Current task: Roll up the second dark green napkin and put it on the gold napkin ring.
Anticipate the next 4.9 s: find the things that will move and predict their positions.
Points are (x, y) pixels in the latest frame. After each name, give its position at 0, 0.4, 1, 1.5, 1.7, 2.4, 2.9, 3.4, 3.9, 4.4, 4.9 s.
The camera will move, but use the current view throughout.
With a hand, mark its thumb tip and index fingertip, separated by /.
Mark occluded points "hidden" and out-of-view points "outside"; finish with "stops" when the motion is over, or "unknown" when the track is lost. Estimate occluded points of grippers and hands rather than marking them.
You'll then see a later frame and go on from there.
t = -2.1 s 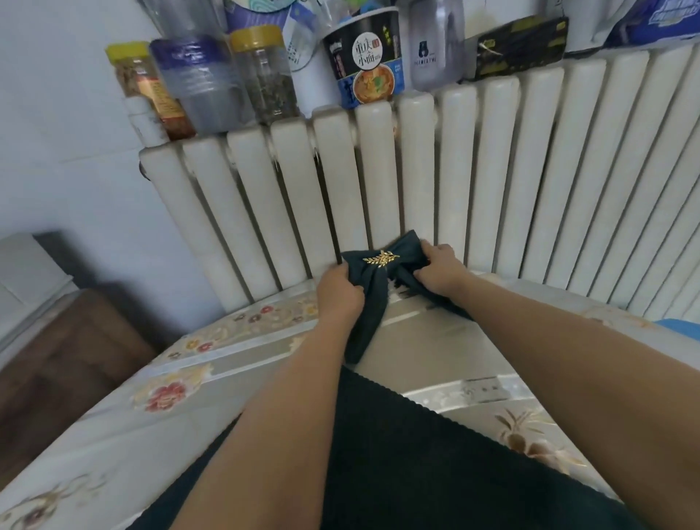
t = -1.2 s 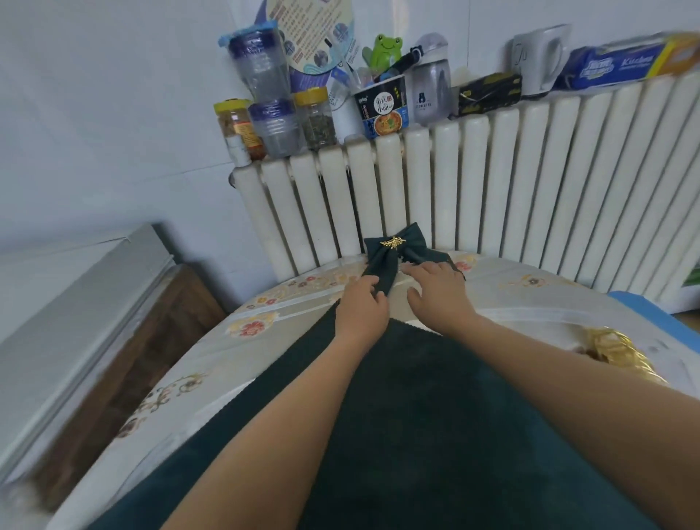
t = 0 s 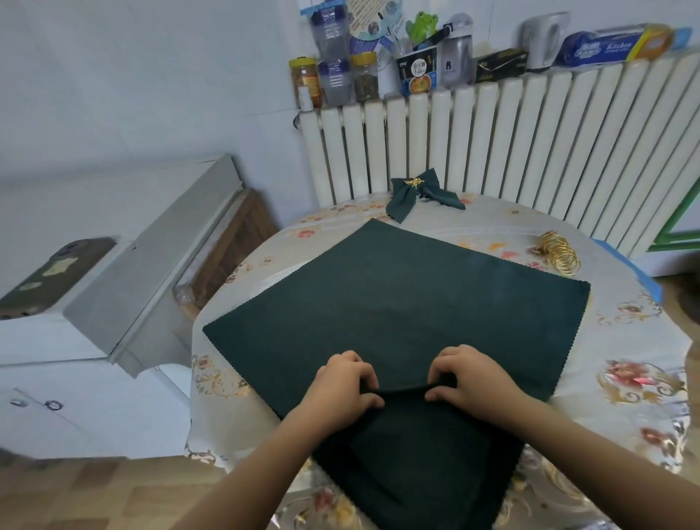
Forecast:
dark green napkin: (402, 355) (404, 369) (407, 373) (404, 359) (399, 347) (394, 329) (392, 320) (388, 317) stops
left hand: (386, 399)/(377, 390) (375, 369)/(368, 368) (401, 391)/(395, 371) (379, 296)/(372, 306) (373, 273)/(369, 283) (372, 279)/(366, 271) (360, 251)/(359, 252) (363, 247)/(361, 242) (362, 247)/(367, 243) (374, 257)/(368, 253) (368, 256)/(372, 256)
right hand: (419, 393)/(425, 384) (430, 368)/(440, 367) (412, 381)/(422, 374) (403, 275)/(404, 302) (400, 261)/(397, 267) (397, 257)/(399, 260) (390, 239)/(394, 244) (384, 240)/(384, 239) (384, 245)/(377, 241) (375, 256)/(381, 249) (381, 256)/(378, 255)

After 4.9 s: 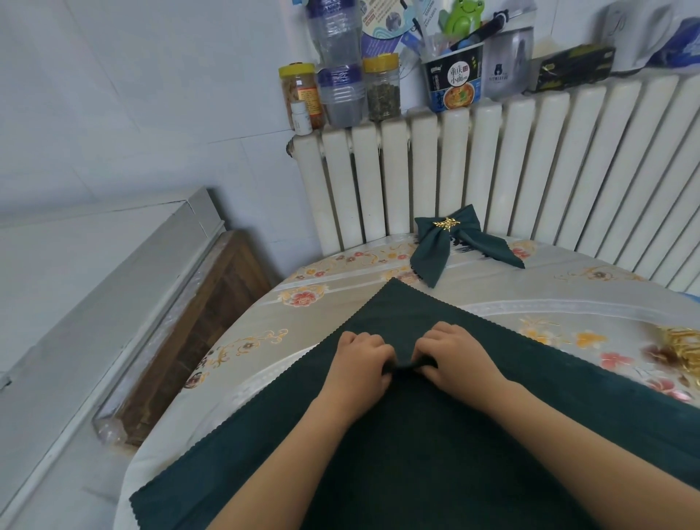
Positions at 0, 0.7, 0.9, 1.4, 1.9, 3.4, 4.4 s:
dark green napkin: (421, 464) (427, 480) (425, 486) (431, 506) (431, 486) outside outside
left hand: (391, 360)/(397, 356) (406, 379)/(395, 357) (403, 379)/(399, 373) (413, 421)/(402, 422) (411, 419)/(399, 396) outside/(407, 527) outside/(413, 502)
right hand: (411, 358)/(407, 354) (411, 371)/(410, 351) (416, 373)/(415, 361) (426, 411)/(433, 409) (428, 403)/(429, 383) (462, 528)/(479, 506) outside/(452, 505)

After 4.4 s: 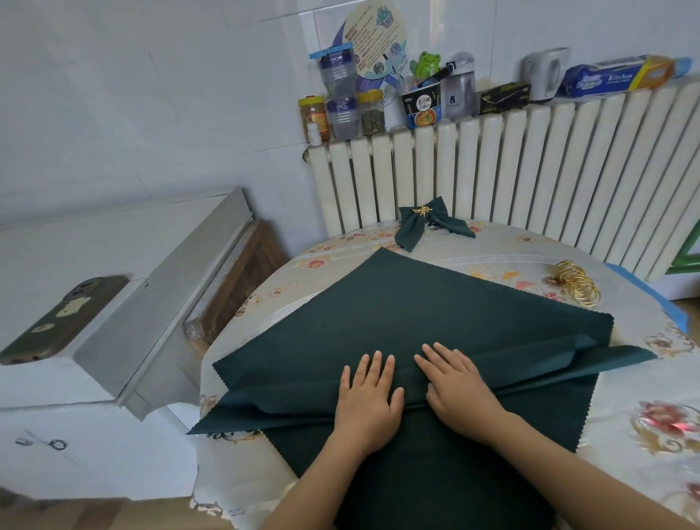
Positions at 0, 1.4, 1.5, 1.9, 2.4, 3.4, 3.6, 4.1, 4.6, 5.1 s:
dark green napkin: (412, 391) (385, 400) (381, 406) (384, 401) (398, 407) (419, 395) (422, 409) (390, 422) (390, 436) (395, 407)
left hand: (400, 382)/(389, 351) (362, 391)/(352, 408) (355, 392)/(357, 406) (365, 395)/(372, 366) (387, 401)/(385, 371) (400, 401)/(376, 386) (398, 389)/(376, 390) (396, 371)/(380, 385) (392, 413)/(388, 376) (390, 398)/(389, 361)
right hand: (423, 377)/(411, 348) (366, 391)/(362, 382) (371, 392)/(375, 398) (384, 395)/(396, 398) (399, 400)/(411, 362) (435, 373)/(439, 363) (423, 373)/(422, 372) (398, 437)/(398, 401) (399, 402)/(396, 385) (396, 380)/(402, 362)

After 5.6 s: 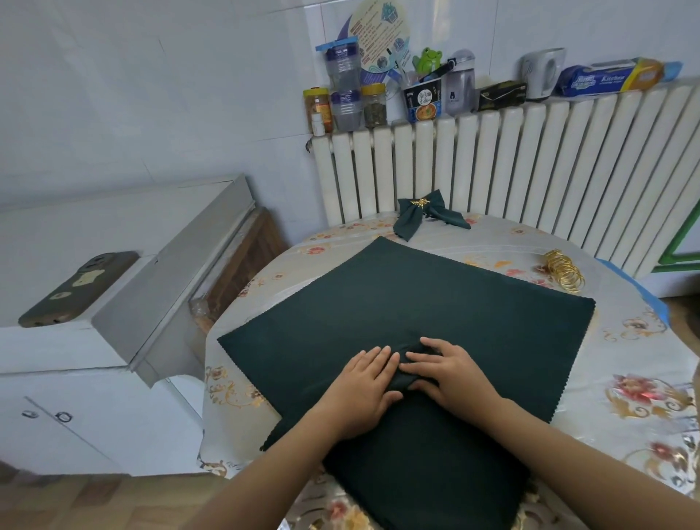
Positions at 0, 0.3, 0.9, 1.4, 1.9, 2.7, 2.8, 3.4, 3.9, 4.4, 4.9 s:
dark green napkin: (399, 377) (395, 369) (403, 359) (401, 358) (403, 357) (427, 340) (442, 331) (500, 293) (501, 294) (471, 293) (417, 299)
gold leaf napkin ring: hidden hidden hidden hidden hidden hidden hidden hidden (569, 283) (551, 280) (513, 317)
left hand: (402, 388)/(395, 347) (385, 366)/(394, 333) (391, 363)/(395, 342) (396, 358)/(396, 344) (401, 364)/(396, 348) (408, 344)/(412, 328) (422, 336)/(425, 320) (483, 289)/(484, 273) (483, 296)/(485, 284) (451, 293)/(454, 282) (393, 300)/(390, 285)
right hand: (408, 383)/(402, 373) (406, 375)/(402, 355) (409, 366)/(401, 360) (407, 362)/(402, 359) (408, 367)/(401, 361) (447, 324)/(438, 317) (472, 308)/(467, 300) (554, 277)/(585, 265) (556, 278)/(578, 275) (536, 281)/(552, 268) (497, 322)/(510, 310)

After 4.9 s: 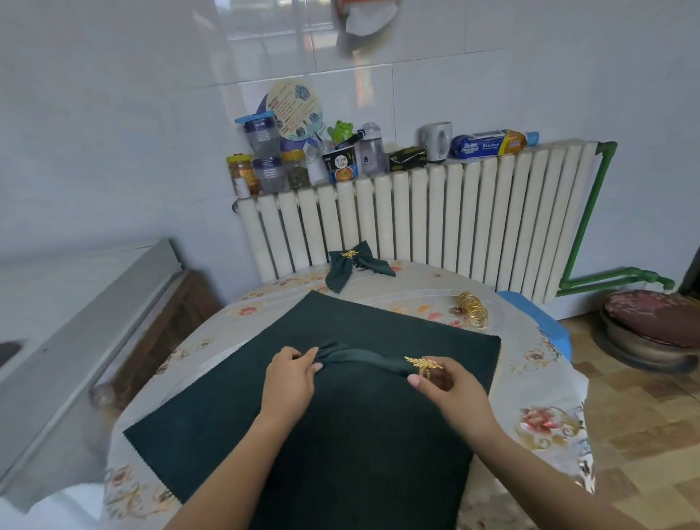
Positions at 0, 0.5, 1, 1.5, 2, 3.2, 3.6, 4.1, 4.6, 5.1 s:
dark green napkin: (341, 355) (340, 373) (340, 380) (355, 398) (362, 427) (367, 440) (366, 445) stops
gold leaf napkin ring: (424, 366) (401, 384) (401, 400) (384, 398) (388, 417) (385, 429) (382, 432) (379, 435) (371, 433) (369, 435)
left hand: (317, 360)/(314, 344) (311, 379)/(314, 359) (315, 386)/(321, 368) (339, 404)/(342, 388) (349, 434)/(353, 402) (355, 438)/(372, 413) (353, 444)/(375, 419) (391, 465)/(383, 409) (384, 454)/(375, 428) (384, 458)/(368, 428)
right hand: (410, 374)/(422, 359) (385, 403)/(390, 374) (382, 423)/(382, 407) (368, 416)/(383, 383) (375, 434)/(376, 403) (378, 457)/(379, 422) (376, 460)/(375, 424) (387, 456)/(379, 427) (384, 450)/(383, 435) (383, 450)/(384, 437)

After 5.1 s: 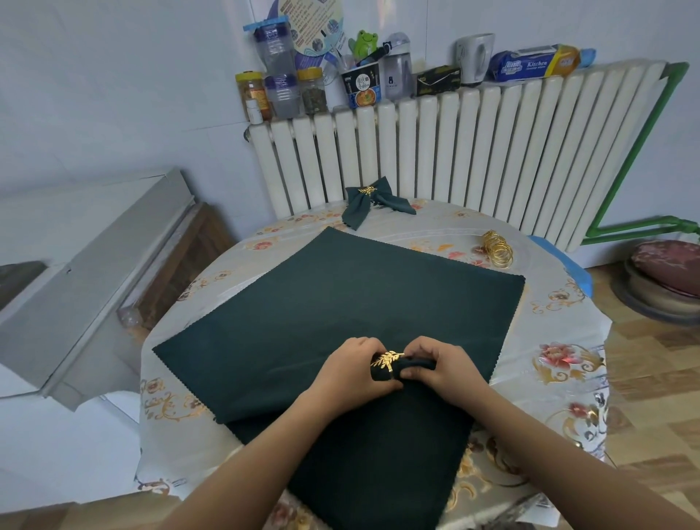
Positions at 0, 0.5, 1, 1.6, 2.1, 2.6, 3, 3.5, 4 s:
dark green napkin: (388, 370) (380, 373) (363, 371) (375, 369) (381, 368) (356, 367) (350, 369) (353, 375) (369, 383)
gold leaf napkin ring: (387, 361) (378, 363) (376, 361) (381, 360) (365, 362) (356, 359) (356, 362) stops
left hand: (401, 381)/(386, 355) (386, 385)/(381, 353) (364, 368)/(362, 357) (388, 387)/(381, 334) (373, 381)/(369, 356) (355, 376)/(351, 341) (362, 370)/(354, 350) (364, 369)/(360, 345) (362, 365)/(365, 353)
right hand: (401, 375)/(403, 363) (400, 373)/(403, 362) (373, 369)/(367, 351) (387, 374)/(385, 331) (396, 372)/(399, 363) (372, 370)/(364, 341) (362, 361)/(352, 343) (364, 354)/(375, 356) (362, 355)/(379, 373)

